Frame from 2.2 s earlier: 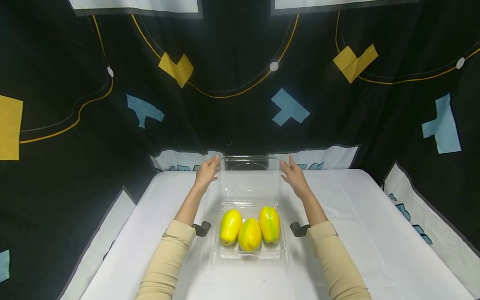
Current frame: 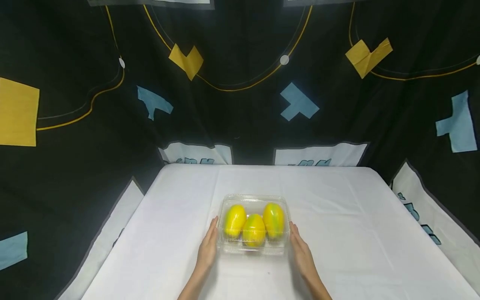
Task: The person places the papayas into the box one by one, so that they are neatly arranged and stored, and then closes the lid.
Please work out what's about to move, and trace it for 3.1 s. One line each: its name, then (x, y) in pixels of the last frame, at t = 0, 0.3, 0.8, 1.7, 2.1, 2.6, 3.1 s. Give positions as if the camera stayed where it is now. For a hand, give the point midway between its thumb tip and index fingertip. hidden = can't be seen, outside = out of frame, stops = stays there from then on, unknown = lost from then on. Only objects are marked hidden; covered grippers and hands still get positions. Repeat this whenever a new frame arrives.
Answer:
left hand: (210, 220) (211, 224) (211, 228) (212, 230) (212, 230) (212, 227) (201, 233)
right hand: (285, 225) (284, 228) (285, 229) (286, 230) (285, 230) (286, 228) (304, 222)

